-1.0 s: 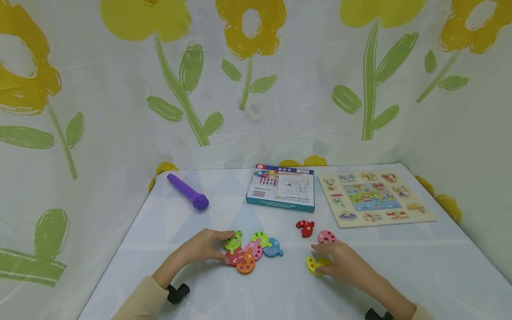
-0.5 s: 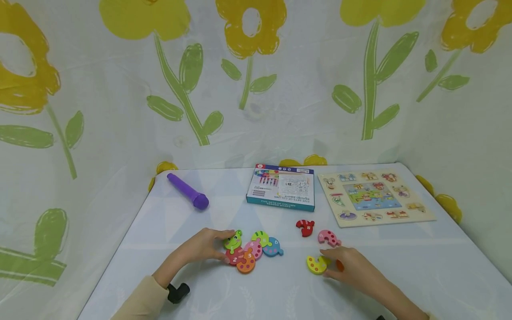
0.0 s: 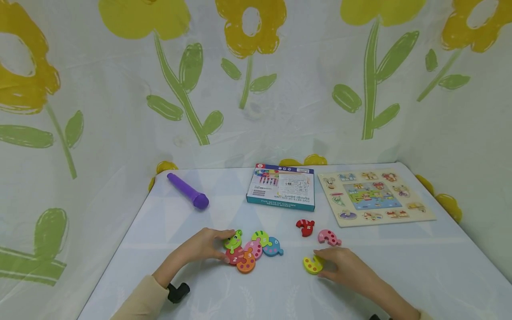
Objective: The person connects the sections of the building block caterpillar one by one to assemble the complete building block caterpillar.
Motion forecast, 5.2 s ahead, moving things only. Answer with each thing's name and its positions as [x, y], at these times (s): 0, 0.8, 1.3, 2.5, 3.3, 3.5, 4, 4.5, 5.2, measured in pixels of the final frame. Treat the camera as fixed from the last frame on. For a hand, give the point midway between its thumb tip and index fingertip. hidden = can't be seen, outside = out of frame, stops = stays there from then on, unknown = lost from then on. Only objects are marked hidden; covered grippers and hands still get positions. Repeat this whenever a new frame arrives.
yellow caterpillar block: [312, 265] [307, 265] [302, 263] [286, 256] stops
right hand: [315, 270] [306, 268] [301, 263] [283, 256] [280, 256] [281, 256] [281, 255] [282, 256] [288, 253]

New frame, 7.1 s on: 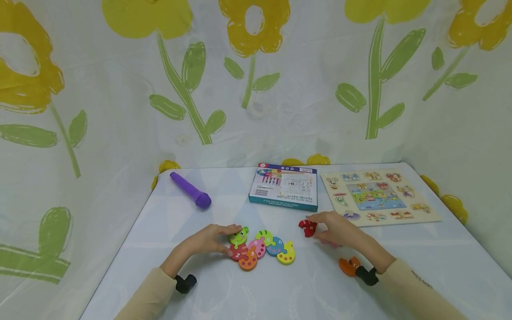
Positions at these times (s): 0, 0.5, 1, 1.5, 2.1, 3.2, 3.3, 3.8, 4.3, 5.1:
dark red caterpillar block: [308, 228] [309, 227] [308, 227] [308, 228] [307, 227] [298, 234] [297, 235] [294, 240] [294, 242] [294, 244]
right hand: [308, 231] [305, 229] [304, 230] [304, 232] [303, 230] [294, 237] [293, 238] [292, 242] [290, 245] [289, 248]

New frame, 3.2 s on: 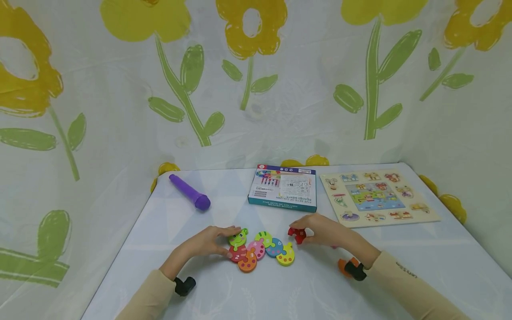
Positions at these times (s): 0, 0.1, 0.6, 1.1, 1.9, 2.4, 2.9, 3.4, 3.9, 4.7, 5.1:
dark red caterpillar block: [298, 235] [297, 235] [294, 241] [293, 243] stops
right hand: [293, 238] [293, 239] [291, 243] [289, 246] [289, 249] [289, 248] [296, 244] [304, 243] [313, 243] [327, 243] [328, 242]

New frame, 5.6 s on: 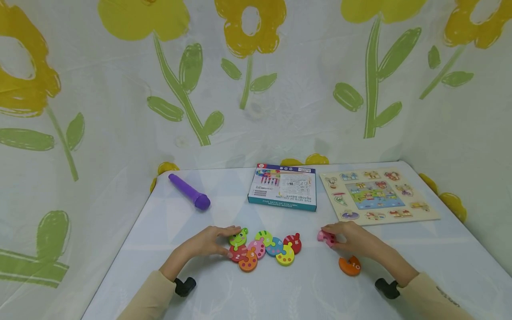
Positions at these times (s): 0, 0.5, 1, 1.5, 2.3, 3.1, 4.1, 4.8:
pink dotted caterpillar block: [327, 237] [323, 236] [319, 234] [312, 234] [303, 233] stops
right hand: [325, 242] [322, 240] [317, 239] [309, 238] [300, 236] stops

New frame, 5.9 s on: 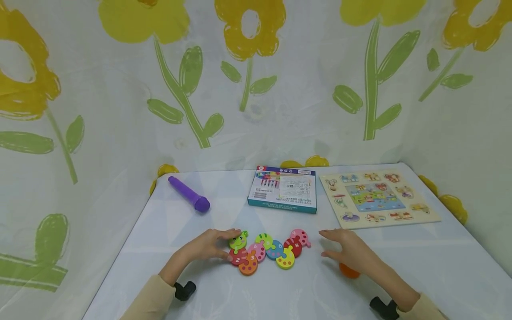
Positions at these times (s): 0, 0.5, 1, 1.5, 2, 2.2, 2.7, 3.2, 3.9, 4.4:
orange caterpillar tail block: [350, 270] [350, 270] [350, 270] [349, 269] [346, 269] [342, 268] [331, 261] [323, 255] [314, 248] [311, 245]
right hand: [320, 245] [332, 256] [343, 264] [350, 274] [344, 274] [340, 271] [329, 262] [320, 255] [313, 249] [310, 247]

